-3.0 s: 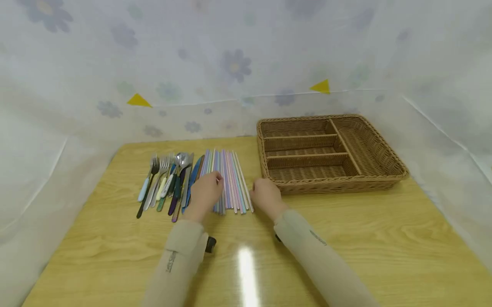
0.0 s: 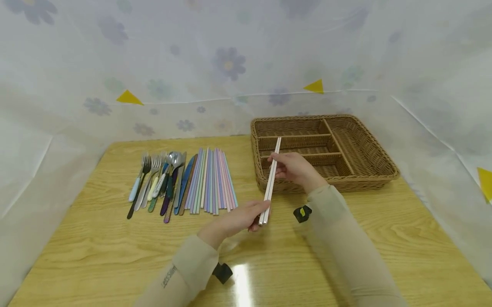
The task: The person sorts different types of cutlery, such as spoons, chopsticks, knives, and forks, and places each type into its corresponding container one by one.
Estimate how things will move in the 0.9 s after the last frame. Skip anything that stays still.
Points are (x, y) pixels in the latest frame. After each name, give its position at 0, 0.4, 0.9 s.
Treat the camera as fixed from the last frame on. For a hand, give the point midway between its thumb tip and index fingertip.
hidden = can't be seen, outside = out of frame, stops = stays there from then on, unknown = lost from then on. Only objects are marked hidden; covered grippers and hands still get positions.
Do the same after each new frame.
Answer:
left hand: (272, 210) (283, 203) unknown
right hand: (271, 159) (274, 169) unknown

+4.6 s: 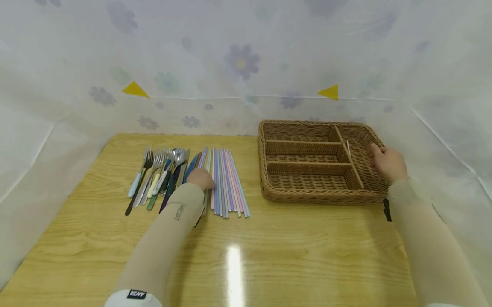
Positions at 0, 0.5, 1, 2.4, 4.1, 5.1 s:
pair of pale green chopsticks: (208, 181) (208, 181) (203, 176) (283, 188) (383, 155) hidden
left hand: (211, 185) (212, 185) (211, 180) (283, 183) (199, 191) (205, 194)
right hand: (373, 150) (373, 152) (369, 151) (285, 152) (381, 135) unknown

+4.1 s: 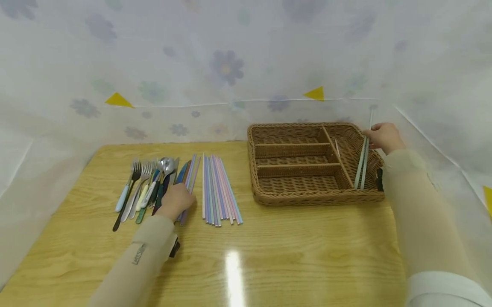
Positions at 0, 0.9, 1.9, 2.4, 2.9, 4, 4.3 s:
pair of pale green chopsticks: (364, 155) hidden (338, 160) stops
pair of lilac chopsticks: hidden hidden hidden hidden (208, 186) (225, 175) hidden
left hand: (190, 199) (195, 201) (205, 193) (205, 191) (207, 190) (229, 178) unknown

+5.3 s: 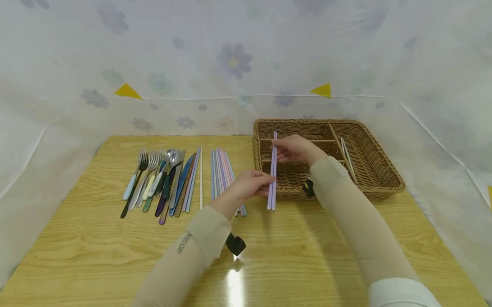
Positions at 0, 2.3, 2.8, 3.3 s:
pair of lilac chopsticks: (273, 171) (372, 159) (366, 163) hidden
left hand: (278, 180) (202, 191) (205, 192) (208, 193)
right hand: (274, 146) (375, 152) (366, 160) unknown

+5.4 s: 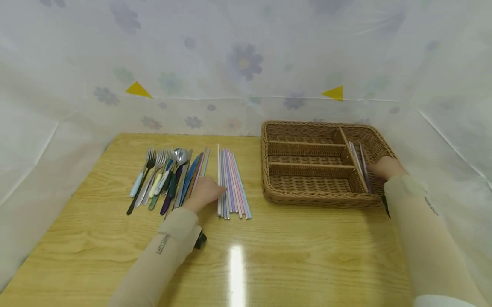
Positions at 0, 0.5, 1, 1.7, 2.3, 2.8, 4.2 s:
pair of pinkish cream chopsticks: hidden hidden (237, 181) (234, 180) (242, 169) (249, 168) (293, 174)
left hand: (224, 194) (238, 194) (236, 196) (238, 189) (243, 175) (252, 174) (300, 182)

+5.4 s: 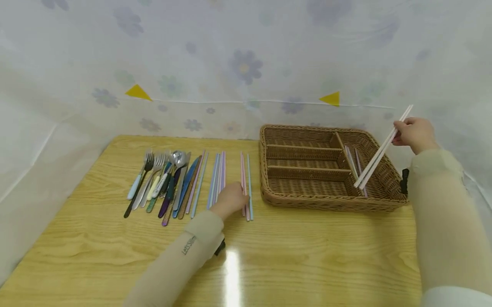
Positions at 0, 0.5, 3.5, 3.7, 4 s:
pair of pinkish cream chopsticks: hidden (389, 155) (356, 173) stops
pair of pink chopsticks: (244, 184) (244, 184) (235, 180) (238, 177) (253, 170)

